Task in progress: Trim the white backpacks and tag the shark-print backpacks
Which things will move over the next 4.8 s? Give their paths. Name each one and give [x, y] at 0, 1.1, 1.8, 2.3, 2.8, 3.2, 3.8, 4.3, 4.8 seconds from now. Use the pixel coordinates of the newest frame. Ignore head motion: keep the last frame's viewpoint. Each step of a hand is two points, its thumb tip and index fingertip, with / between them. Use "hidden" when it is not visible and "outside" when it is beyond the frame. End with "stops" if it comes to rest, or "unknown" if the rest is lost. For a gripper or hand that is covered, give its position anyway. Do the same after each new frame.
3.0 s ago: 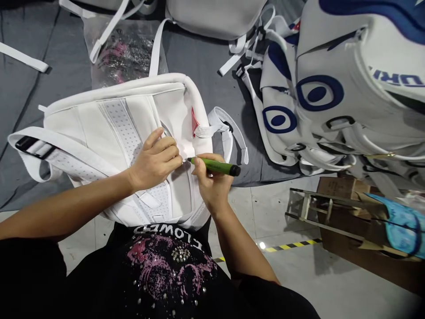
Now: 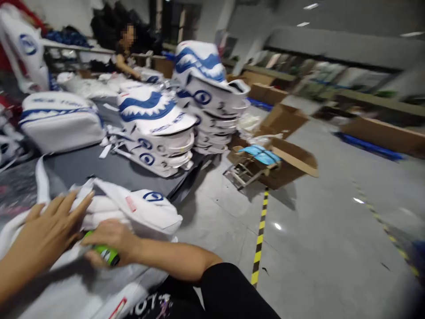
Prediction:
green pen-shaped trimming tool: [102, 251] [102, 221] [99, 223] [101, 223] [89, 230] [89, 230] [78, 239] [74, 239] [74, 236]
white shark-print backpack: [93, 253] [83, 246] [86, 244] [90, 245] [101, 242] [100, 236] [102, 233] [98, 234] [92, 236]
left hand: [85, 222]/[97, 192] [91, 207]/[85, 184] [88, 208]/[84, 185] [70, 234]/[81, 187] [66, 236]/[75, 186] [71, 230]/[71, 186] [44, 240]/[48, 191] [45, 238]/[50, 192] [44, 237]/[53, 193]
right hand: [89, 257]/[85, 247] [94, 225]/[88, 226] [91, 228]/[85, 227] [92, 227]/[85, 225] [79, 235]/[70, 231] [78, 236]/[70, 233] [67, 244]/[59, 242] [61, 244]/[55, 239] [60, 245]/[52, 241]

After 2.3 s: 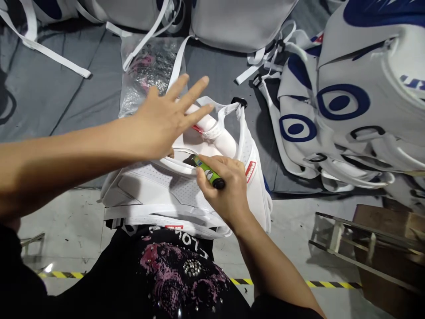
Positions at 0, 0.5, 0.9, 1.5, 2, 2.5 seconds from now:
green pen-shaped trimming tool: [209, 173] [194, 169] [194, 169] [184, 171] [181, 166] [181, 164]
white shark-print backpack: [186, 182] [194, 186] [198, 181] [202, 181] [198, 179] [193, 177]
left hand: [174, 153]/[211, 108] [170, 150]/[208, 102] [177, 150]/[204, 98] [157, 143]/[186, 89] [157, 140]/[183, 91] [157, 138]/[183, 95]
right hand: [198, 168]/[192, 159] [185, 166]/[180, 154] [185, 168]/[179, 156] [176, 170]/[170, 159] [171, 163]/[167, 152] [169, 162]/[164, 152]

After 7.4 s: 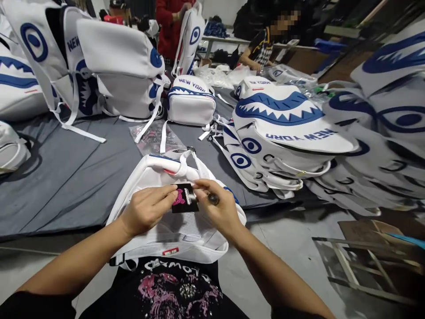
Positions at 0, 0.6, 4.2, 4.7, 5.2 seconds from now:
green pen-shaped trimming tool: [212, 198] [188, 194] outside [258, 221] [187, 191]
white shark-print backpack: [174, 213] [170, 205] [197, 68] stops
white shark-print backpack: [289, 120] [289, 120] [196, 190] [172, 184] [159, 181]
black and pink tag: [185, 198] [169, 188] hidden hidden hidden
left hand: [170, 200]/[179, 198] [145, 200]/[149, 195] unknown
right hand: [196, 192]/[192, 190] [182, 187]/[174, 190] outside/[333, 291] [261, 205]/[261, 205] [197, 193]/[198, 183]

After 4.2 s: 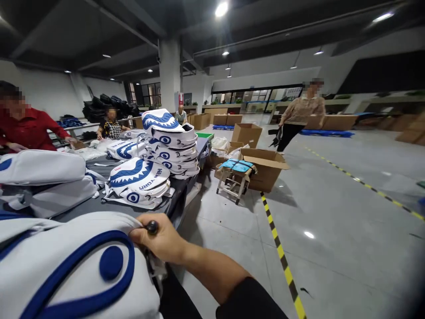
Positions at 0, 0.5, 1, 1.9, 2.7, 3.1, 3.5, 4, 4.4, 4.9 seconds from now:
green pen-shaped trimming tool: [152, 228] [150, 232] [90, 274] [126, 248] [107, 250] [98, 255] [72, 248] [102, 220] [122, 236] [115, 237]
white shark-print backpack: [76, 266] [66, 289] [60, 302] [55, 316] [63, 307] [57, 316] outside [50, 314] [46, 313] [43, 311]
right hand: [124, 243]/[135, 241] [142, 221]/[146, 220] [103, 262]/[98, 254] [123, 252]/[119, 243] [107, 243]/[100, 249] [95, 251]/[98, 253] [69, 237]/[68, 243] [95, 220]/[96, 224] [108, 239]/[114, 242] [101, 244]/[105, 247]

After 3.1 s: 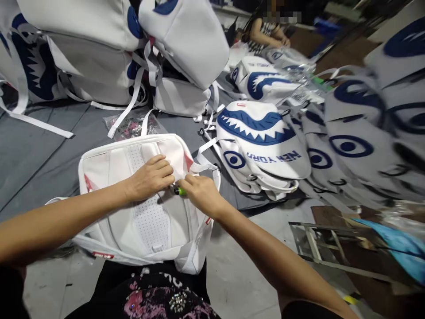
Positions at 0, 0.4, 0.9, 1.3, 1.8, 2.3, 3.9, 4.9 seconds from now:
green pen-shaped trimming tool: [181, 191] [172, 174] [220, 181] [214, 205] [209, 201] [205, 193] [199, 247] [194, 215]
white shark-print backpack: [139, 199] [134, 211] [135, 197] [137, 190] [138, 186] [138, 187] [162, 256] [171, 224]
left hand: [172, 182]/[167, 184] [153, 147]/[145, 149] [173, 182]/[178, 166] [181, 194]/[177, 193] [178, 192]/[176, 197] [178, 190]/[176, 195] [168, 233]/[162, 223] [174, 184]/[187, 159]
right hand: [181, 185]/[181, 188] [175, 160]/[171, 165] [217, 176]/[205, 173] [201, 195]/[200, 198] [193, 192]/[192, 196] [193, 187]/[192, 196] [178, 229]/[175, 223] [186, 212]/[185, 201]

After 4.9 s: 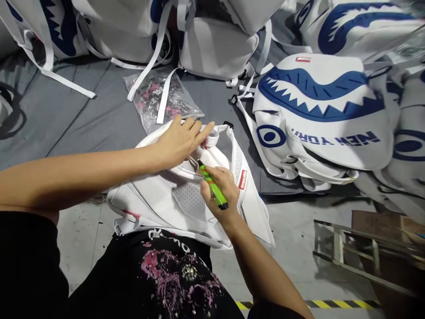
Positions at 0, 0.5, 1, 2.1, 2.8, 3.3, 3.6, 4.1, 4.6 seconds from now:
green pen-shaped trimming tool: [212, 185] [221, 147] [215, 149] [218, 149] [219, 147] [203, 125] [192, 121] stops
white shark-print backpack: [186, 191] [178, 186] [182, 186] [193, 185] [200, 187] [203, 186] [201, 185] [203, 186] [209, 183]
left hand: [194, 152]/[214, 124] [200, 163]/[218, 125] [190, 147]/[204, 123] [182, 146]/[207, 125] [170, 143]/[204, 124] [172, 143]/[200, 114] [171, 152]/[191, 115] [170, 142]/[185, 120] [171, 140]/[183, 107]
right hand: [203, 181]/[204, 169] [195, 160]/[214, 135] [203, 157]/[211, 136] [207, 158]/[212, 137] [208, 157]/[213, 137] [187, 148]/[191, 117] [183, 140]/[186, 109] [185, 140]/[189, 111] [187, 140]/[187, 113]

